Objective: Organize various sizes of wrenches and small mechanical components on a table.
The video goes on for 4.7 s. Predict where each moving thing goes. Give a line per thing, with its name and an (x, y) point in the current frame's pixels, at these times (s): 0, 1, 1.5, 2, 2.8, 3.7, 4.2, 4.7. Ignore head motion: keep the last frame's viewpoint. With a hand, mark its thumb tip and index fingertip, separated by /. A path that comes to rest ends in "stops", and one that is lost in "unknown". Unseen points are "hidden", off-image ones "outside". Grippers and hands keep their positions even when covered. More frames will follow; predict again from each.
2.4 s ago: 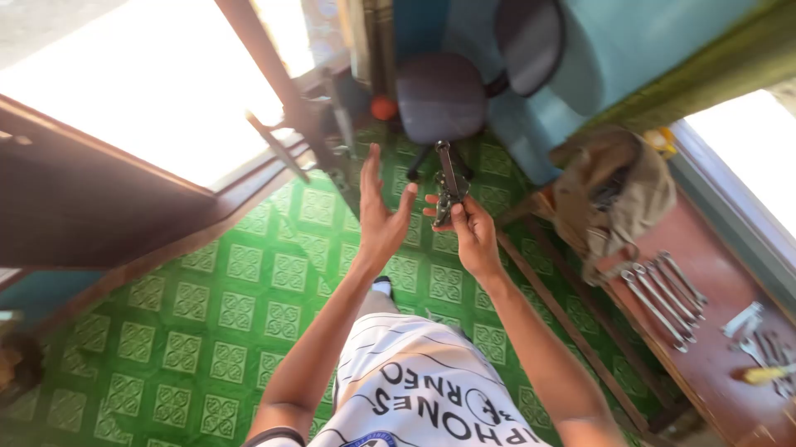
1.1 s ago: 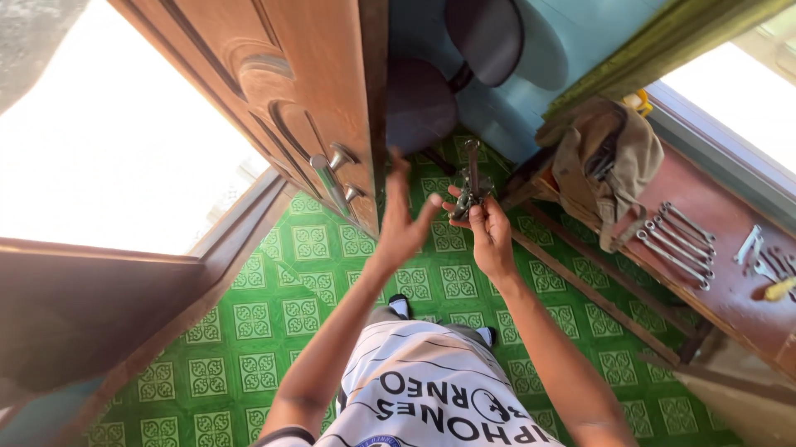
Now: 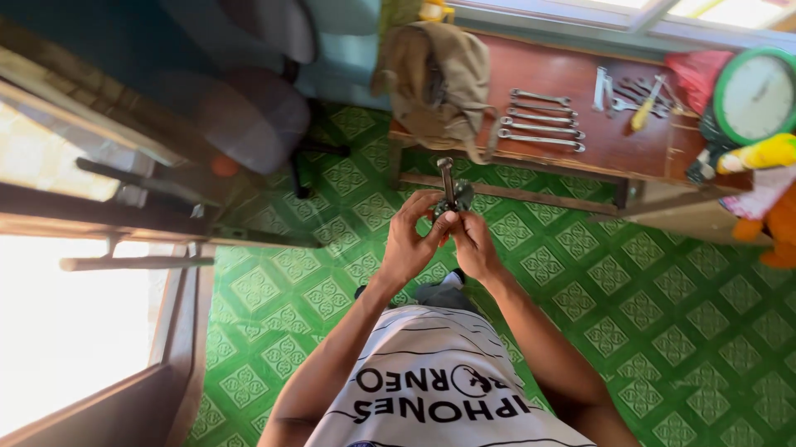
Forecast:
dark open-ended wrench: (448, 184) (691, 198) (701, 185) (674, 102) (629, 45) (581, 65) (567, 78) (563, 81)
dark green polka-dot rag: (454, 201) (567, 218) (558, 174) (466, 100) (466, 118) stops
left hand: (452, 215)/(445, 197) (646, 224)/(645, 204) (661, 169)/(663, 157) (539, 67)/(536, 63) (574, 68)/(569, 69) (532, 84)/(526, 83) (525, 93)/(519, 93) (520, 98)/(514, 98)
right hand: (447, 216)/(438, 228) (645, 241)/(611, 237) (667, 210)/(659, 209) (666, 138)/(657, 139) (628, 87)/(622, 78) (591, 94)/(591, 90) (577, 105)/(579, 103) (572, 105)/(575, 103)

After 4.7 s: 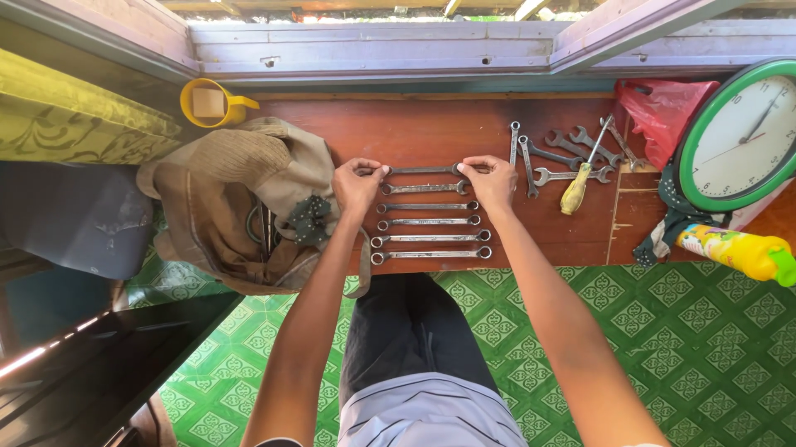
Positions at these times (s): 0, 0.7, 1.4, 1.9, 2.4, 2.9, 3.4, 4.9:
left hand: (385, 167)/(378, 167) (384, 167)/(377, 168) (385, 168)/(378, 168) (380, 166)/(373, 167) (383, 166)/(375, 167) (401, 155)/(399, 152) (487, 170)/(485, 169) (490, 172)/(487, 170)
right hand: (461, 166)/(466, 160) (461, 166)/(466, 161) (461, 167)/(466, 161) (470, 165)/(475, 160) (471, 163)/(475, 159) (489, 157)/(484, 157) (541, 181)/(549, 177) (528, 173)/(523, 170)

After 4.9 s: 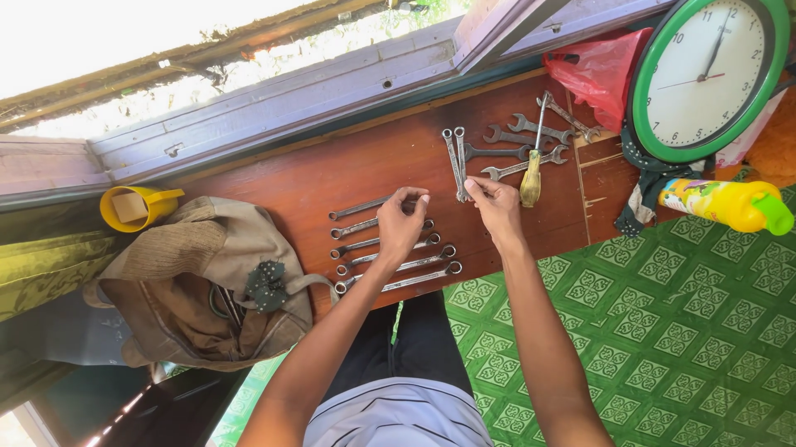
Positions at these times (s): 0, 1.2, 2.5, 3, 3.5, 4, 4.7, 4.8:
dark green polka-dot rag: (266, 284) (266, 284) (297, 308) (368, 399) (353, 394) (392, 377) (420, 413) (394, 417)
silver ring wrench: (461, 161) (395, 183) (326, 242) (408, 335) (391, 359) (415, 353) (432, 353) (420, 338)
left hand: (426, 196)/(425, 194) (363, 216)/(367, 210) (303, 334)/(287, 316) (341, 440)/(355, 400) (350, 432)/(360, 404) (367, 427)/(380, 392) outside/(423, 418) outside/(399, 425)
right hand: (468, 183)/(465, 179) (380, 207)/(381, 202) (330, 298)/(336, 294) (406, 405)/(400, 389) (385, 446)/(378, 427) (410, 438)/(401, 421) (423, 432)/(406, 418) (415, 427)/(399, 414)

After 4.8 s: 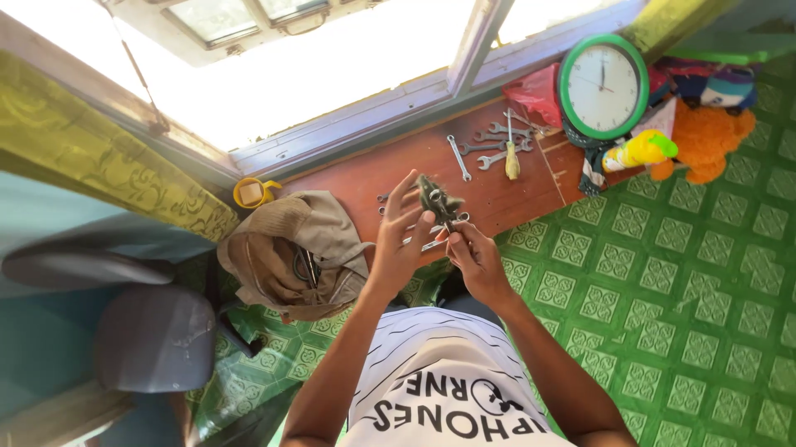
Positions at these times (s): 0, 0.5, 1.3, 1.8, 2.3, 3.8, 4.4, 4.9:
dark green polka-dot rag: (438, 201) (431, 194) (421, 189) (413, 207) (426, 201) (401, 221) (364, 220) (353, 223)
silver ring wrench: (445, 217) (440, 201) (438, 202) (407, 197) (445, 180) (391, 215) (387, 232) (381, 233)
left hand: (431, 215)/(442, 204) (439, 197)/(434, 188) (424, 188)/(409, 183) (413, 214)/(401, 202) (419, 202)/(410, 200) (393, 229)/(391, 214) (362, 222)/(365, 211) (348, 222)/(348, 217)
right hand: (451, 234)/(440, 239) (454, 210)/(447, 218) (445, 213)/(443, 222) (428, 208)/(421, 218) (449, 198)/(448, 202) (409, 230)/(405, 231) (395, 234)/(386, 234) (390, 238)/(383, 242)

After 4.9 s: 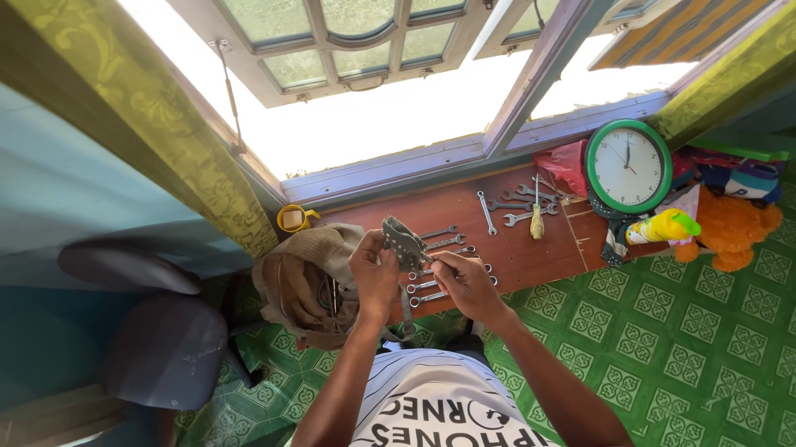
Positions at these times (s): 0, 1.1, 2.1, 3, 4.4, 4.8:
dark green polka-dot rag: (403, 245) (437, 262) (480, 243) (486, 230) (441, 239) (507, 258)
silver ring wrench: (425, 258) (431, 253) (465, 230) (470, 221) (459, 256) (492, 226)
left hand: (398, 243)/(398, 239) (431, 272)/(440, 261) (487, 236)/(487, 216) (489, 229)/(484, 226) (435, 232)/(432, 221) (509, 257)/(506, 247)
right hand: (435, 264)/(425, 267) (450, 273)/(443, 289) (489, 243)/(477, 259) (503, 244)/(485, 252) (463, 266)/(464, 275) (502, 269)/(506, 281)

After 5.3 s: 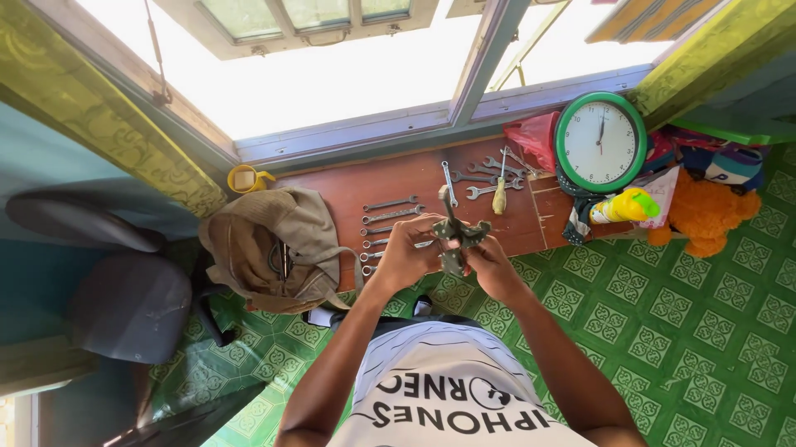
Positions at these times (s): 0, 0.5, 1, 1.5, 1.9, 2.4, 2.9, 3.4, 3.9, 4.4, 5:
dark green polka-dot rag: (456, 241) (450, 218) (428, 226) (420, 219) (413, 229) (409, 236) (415, 233) (416, 214) (412, 210) (390, 199) (400, 203)
silver ring wrench: (449, 214) (451, 186) (460, 190) (466, 191) (453, 186) (432, 199) (435, 195) (444, 188) (434, 180) (412, 205) (407, 224)
left hand: (457, 245)/(462, 229) (450, 216)/(451, 205) (436, 220)/(435, 217) (427, 221)/(425, 218) (413, 225)/(418, 220) (419, 224)/(413, 226) (408, 220)/(410, 218) (415, 212)/(413, 219) (414, 211)/(410, 223) (393, 198)/(389, 194) (394, 196)/(395, 194)
right hand: (460, 245)/(452, 248) (450, 234)/(441, 226) (453, 204)/(448, 191) (468, 192)/(469, 185) (446, 191)/(452, 191) (421, 215)/(425, 208) (425, 211)/(428, 203) (440, 196)/(445, 188) (431, 188)/(428, 178) (425, 213)/(420, 204) (406, 232)/(404, 223)

